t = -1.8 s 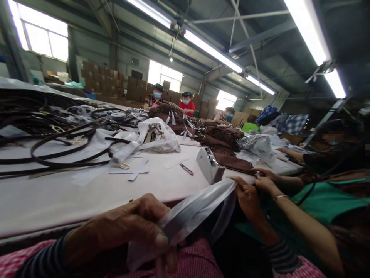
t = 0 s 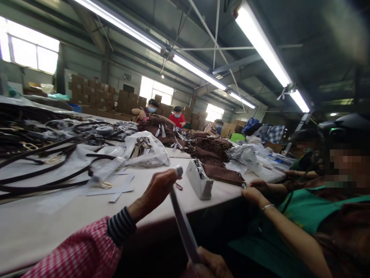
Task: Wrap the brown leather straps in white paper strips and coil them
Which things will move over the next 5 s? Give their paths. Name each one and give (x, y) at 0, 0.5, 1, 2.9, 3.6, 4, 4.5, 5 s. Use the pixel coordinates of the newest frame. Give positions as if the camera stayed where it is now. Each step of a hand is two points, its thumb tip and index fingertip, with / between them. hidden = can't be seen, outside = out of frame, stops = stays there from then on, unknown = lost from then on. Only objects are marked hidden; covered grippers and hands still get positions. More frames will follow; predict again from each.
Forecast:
brown strap wrapped in white paper: (183, 220) (206, 220) (180, 211) (176, 231) (168, 185) (158, 194) (153, 192) (151, 194)
left hand: (181, 177)/(182, 180) (175, 247)/(178, 246) (181, 200)/(184, 217) unknown

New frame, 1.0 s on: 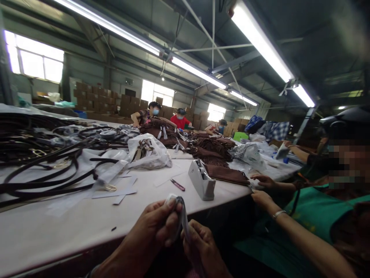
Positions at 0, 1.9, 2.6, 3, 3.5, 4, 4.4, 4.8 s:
brown strap wrapped in white paper: (182, 212) (178, 232) (169, 186) (159, 196) (155, 194) (152, 196) (158, 179) (163, 188)
right hand: (189, 226)/(184, 239) (189, 226)/(189, 221) (164, 230)/(155, 242) (171, 216)/(168, 230) (179, 193)/(182, 205) (168, 188)/(166, 195) (155, 192)/(148, 202) (160, 201)/(155, 210)

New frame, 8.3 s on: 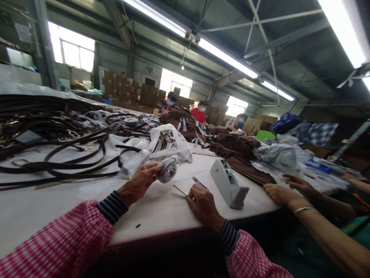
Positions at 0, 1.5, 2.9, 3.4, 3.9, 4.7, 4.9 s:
brown strap wrapped in white paper: (168, 170) (170, 178) hidden hidden (175, 194) stops
left hand: (166, 165)/(167, 171) (170, 172)/(171, 177) unknown
right hand: (191, 195)/(191, 199) (177, 180)/(177, 186) unknown

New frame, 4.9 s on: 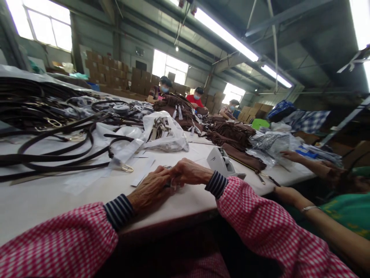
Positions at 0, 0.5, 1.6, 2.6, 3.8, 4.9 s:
brown strap wrapped in white paper: (172, 181) (171, 178) (162, 170) (167, 170) (166, 168) (163, 166)
left hand: (174, 187)/(180, 184) (173, 188)/(172, 186) (168, 170)/(162, 176) (170, 174)/(168, 173) (168, 168)/(165, 173) (165, 165)/(160, 173)
right hand: (176, 184)/(173, 186) (175, 182)/(176, 184) (180, 181)/(172, 165) (242, 170)/(244, 172) (172, 167)/(176, 174) (167, 170)/(170, 166)

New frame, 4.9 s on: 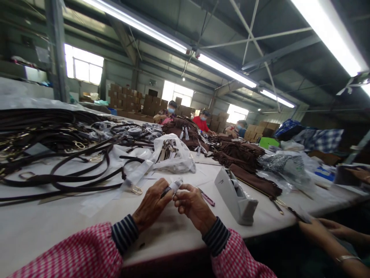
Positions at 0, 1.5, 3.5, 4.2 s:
brown leather strap with gold clasp: hidden hidden (160, 181) (176, 184)
left hand: (174, 188)/(169, 197) (175, 187)/(170, 187) (178, 197)/(180, 202) (153, 230)/(163, 227)
right hand: (176, 193)/(178, 189) (188, 200)/(190, 180) unknown

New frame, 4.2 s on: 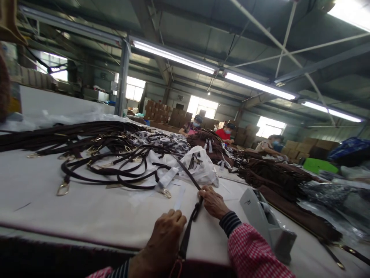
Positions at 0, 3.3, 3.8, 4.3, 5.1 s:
brown leather strap with gold clasp: (199, 195) (208, 199) (208, 199) (205, 203) (204, 201)
long white paper strip: hidden (165, 185) (151, 233) (156, 251) (175, 203)
left hand: (178, 232)/(187, 233) (194, 147)/(194, 127) (152, 249)/(170, 218) outside (183, 214)/(174, 222)

